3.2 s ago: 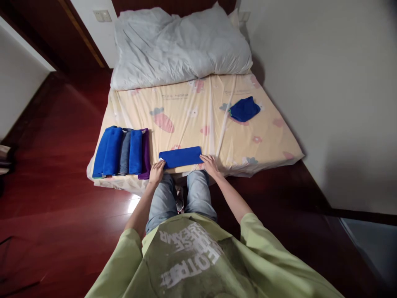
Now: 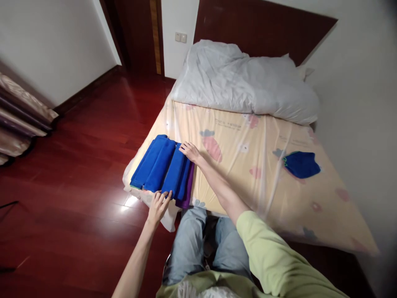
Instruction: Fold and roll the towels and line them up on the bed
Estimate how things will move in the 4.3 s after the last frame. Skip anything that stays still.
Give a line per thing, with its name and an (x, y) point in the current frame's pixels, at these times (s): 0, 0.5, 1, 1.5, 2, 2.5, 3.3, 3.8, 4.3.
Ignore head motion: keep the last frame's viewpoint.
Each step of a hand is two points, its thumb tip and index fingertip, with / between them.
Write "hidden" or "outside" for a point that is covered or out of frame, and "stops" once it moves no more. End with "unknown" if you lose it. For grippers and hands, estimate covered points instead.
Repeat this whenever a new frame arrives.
blue towel with green trim: (302, 164) (302, 164) (302, 164) (302, 164) (302, 164) (306, 161) (284, 201) (262, 228) (261, 227)
left hand: (168, 199)/(175, 191) (172, 202)/(177, 191) (221, 256)/(223, 260) (238, 199)/(236, 199) (237, 199)/(235, 199) (235, 200)/(235, 200) (234, 245)/(235, 246) (233, 270)/(236, 250) (254, 283)/(246, 275)
right hand: (183, 149)/(180, 150) (195, 159)/(189, 154) (258, 257)/(252, 246) (280, 234)/(274, 223) (291, 178)/(290, 171) (288, 173)/(282, 167) (300, 246)/(302, 248) (247, 267)/(242, 261) (263, 282)/(255, 273)

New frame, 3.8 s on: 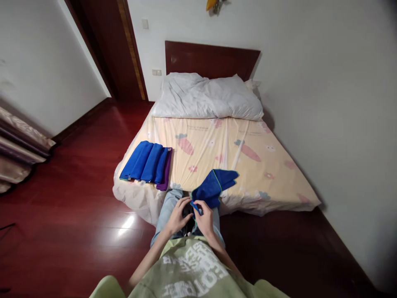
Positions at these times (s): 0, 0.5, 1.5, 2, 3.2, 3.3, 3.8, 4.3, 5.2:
blue towel with green trim: (212, 186) (212, 187) (212, 191) (207, 190) (216, 193) (213, 193) (197, 200) (191, 200) (232, 150)
left hand: (190, 212)/(192, 199) (201, 214)/(198, 213) (202, 210)/(210, 206) (179, 207)/(185, 201) (177, 207)/(183, 204) (173, 206)/(177, 204) (152, 201)/(152, 198) (147, 190)/(147, 187) (177, 116)/(173, 117)
right hand: (196, 206)/(194, 204) (206, 212)/(203, 209) (210, 209)/(208, 208) (210, 205)/(204, 199) (192, 208)/(189, 207) (196, 209)/(192, 207) (223, 213)/(219, 212) (232, 203)/(229, 201) (332, 149)/(336, 150)

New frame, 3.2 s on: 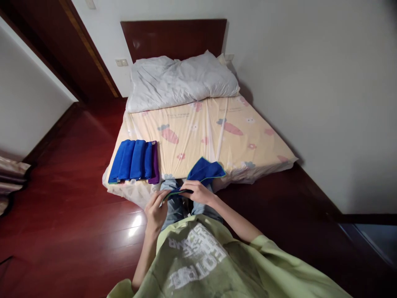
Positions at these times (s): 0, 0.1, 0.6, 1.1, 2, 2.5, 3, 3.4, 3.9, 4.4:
blue towel with green trim: (201, 174) (199, 175) (188, 185) (183, 187) (214, 132) (217, 140) (213, 145) (209, 111) (205, 132) (202, 151)
left hand: (165, 195)/(170, 191) (160, 196)/(164, 193) (140, 197)/(139, 194) (132, 187)/(132, 185) (142, 106)/(140, 108) (147, 107)/(144, 110) (159, 115)/(155, 117) (156, 93)/(154, 95) (162, 141)/(162, 141) (169, 171)/(170, 173)
right hand: (181, 193)/(179, 193) (187, 193)/(183, 192) (216, 191)/(212, 190) (222, 179)/(219, 178) (292, 108)/(296, 109) (305, 114)/(309, 115) (281, 115)/(284, 115) (273, 91)/(272, 90) (254, 140)/(253, 141) (247, 168)/(244, 168)

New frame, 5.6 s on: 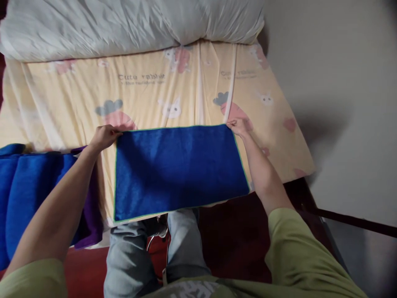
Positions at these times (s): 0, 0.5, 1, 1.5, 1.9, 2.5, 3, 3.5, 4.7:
left hand: (124, 130)/(117, 131) (120, 126)/(118, 123) (144, 140)/(136, 128) (158, 155)/(154, 140) (137, 194)/(131, 178) (127, 282)/(115, 258) (126, 278)/(116, 256) (129, 250)/(132, 238) (180, 124)/(179, 124)
right hand: (225, 125)/(227, 124) (230, 116)/(228, 117) (214, 129)/(218, 120) (214, 141)/(216, 129) (234, 171)/(234, 158) (201, 230)/(195, 223) (190, 218)/(185, 219) (188, 209)/(186, 211) (187, 206)/(183, 206)

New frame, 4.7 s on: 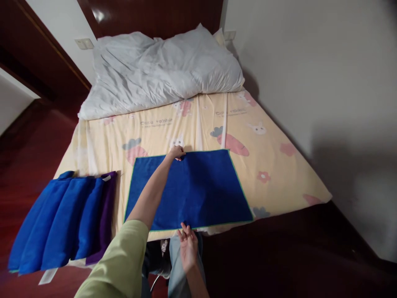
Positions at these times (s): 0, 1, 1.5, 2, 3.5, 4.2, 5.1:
blue towel with green trim: (187, 189) (185, 190) (178, 204) (115, 248) (146, 201) (169, 196) (168, 205)
left hand: (184, 153)/(183, 153) (181, 146)/(182, 144) (157, 134)/(157, 133) outside (52, 171)/(51, 168) (130, 230)/(130, 224) (124, 245)/(124, 242)
right hand: (187, 228)/(184, 229) (186, 234)/(184, 234) (207, 248)/(203, 239) (311, 228)/(286, 231) (228, 153)/(231, 157) (208, 218)/(211, 221) (210, 228)/(214, 230)

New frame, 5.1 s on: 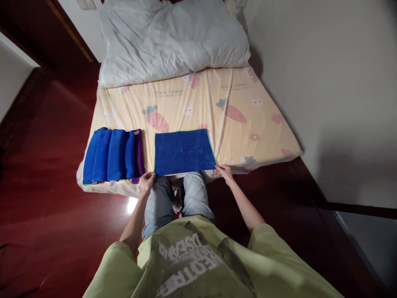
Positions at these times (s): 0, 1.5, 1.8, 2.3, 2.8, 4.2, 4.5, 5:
left hand: (155, 173)/(154, 173) (158, 175)/(165, 169) (156, 175)/(163, 169) (155, 163)/(156, 162) (155, 161)/(156, 162) (155, 157)/(156, 159) (157, 158)/(158, 156) (164, 166)/(165, 160)
right hand: (214, 165)/(216, 167) (215, 168)/(206, 163) (216, 168)/(207, 163) (212, 155)/(215, 160) (213, 153)/(216, 159) (212, 151)/(212, 155) (212, 152)/(211, 151) (211, 161)/(205, 155)

